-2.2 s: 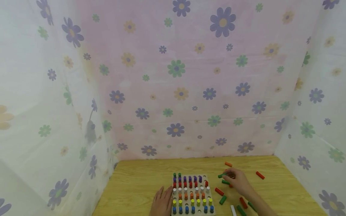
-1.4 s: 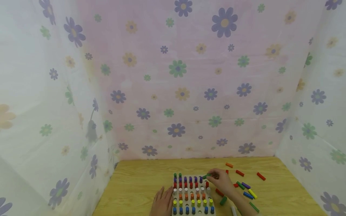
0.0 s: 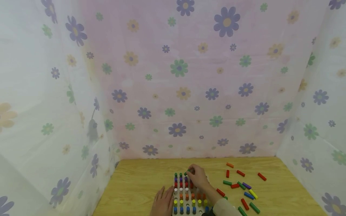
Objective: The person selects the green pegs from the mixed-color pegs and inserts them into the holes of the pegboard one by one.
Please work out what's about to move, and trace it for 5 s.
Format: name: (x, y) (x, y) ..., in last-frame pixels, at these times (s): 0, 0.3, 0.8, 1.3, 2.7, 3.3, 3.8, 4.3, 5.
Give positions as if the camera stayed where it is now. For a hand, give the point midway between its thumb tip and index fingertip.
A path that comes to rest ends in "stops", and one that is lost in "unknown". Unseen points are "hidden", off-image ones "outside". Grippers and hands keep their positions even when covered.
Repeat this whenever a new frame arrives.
right hand: (183, 171) (183, 171) (183, 173) (183, 174) (182, 173) (186, 172) (197, 176) (214, 180) (225, 180)

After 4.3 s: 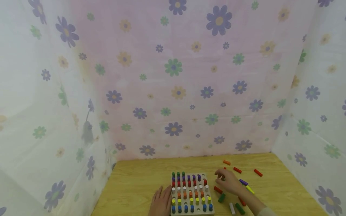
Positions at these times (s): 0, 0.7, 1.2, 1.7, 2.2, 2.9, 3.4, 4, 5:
green peg: (224, 180) (224, 180) (223, 179) (223, 179) (224, 177) (223, 173) (220, 170) (209, 171) (191, 172)
right hand: (211, 178) (222, 178) (221, 180) (220, 179) (220, 179) (220, 175) (216, 171) (206, 171) (189, 170)

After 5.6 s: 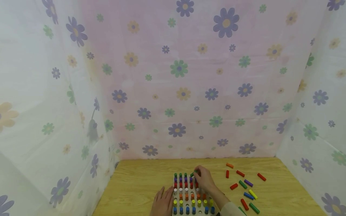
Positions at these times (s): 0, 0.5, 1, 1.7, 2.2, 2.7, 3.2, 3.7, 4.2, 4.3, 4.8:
right hand: (190, 172) (189, 173) (189, 174) (189, 174) (189, 174) (187, 174) (186, 174) (188, 174) (195, 178) (197, 179) (213, 184)

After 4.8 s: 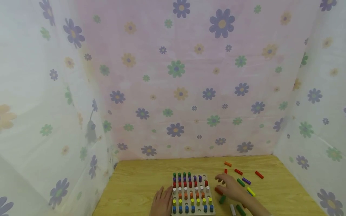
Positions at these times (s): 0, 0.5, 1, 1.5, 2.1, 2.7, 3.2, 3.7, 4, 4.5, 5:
green peg: (241, 182) (241, 182) (241, 182) (241, 182) (239, 182) (241, 180) (239, 177) (228, 175) (222, 174) (212, 173) (204, 173)
right hand: (211, 183) (230, 184) (238, 184) (239, 185) (237, 185) (238, 184) (237, 179) (225, 175) (218, 174) (208, 173) (200, 172)

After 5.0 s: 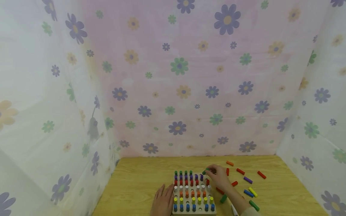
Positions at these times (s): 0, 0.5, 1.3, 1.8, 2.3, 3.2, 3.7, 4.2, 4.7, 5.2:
green peg: (205, 172) (199, 171) (198, 172) stops
right hand: (202, 170) (196, 169) (193, 171) (193, 171) (193, 172) (191, 173) (192, 169) (199, 173) (214, 181) (221, 193)

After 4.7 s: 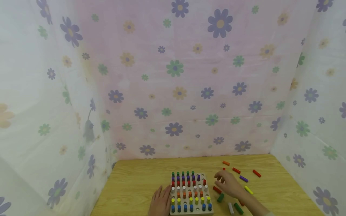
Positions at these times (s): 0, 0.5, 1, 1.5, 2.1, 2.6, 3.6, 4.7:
green peg: (221, 197) (221, 197) (221, 197) (220, 196) (220, 196) (221, 193) (214, 177) (203, 172)
right hand: (210, 181) (218, 192) (218, 195) (218, 197) (218, 198) (219, 196) (211, 178) (201, 172)

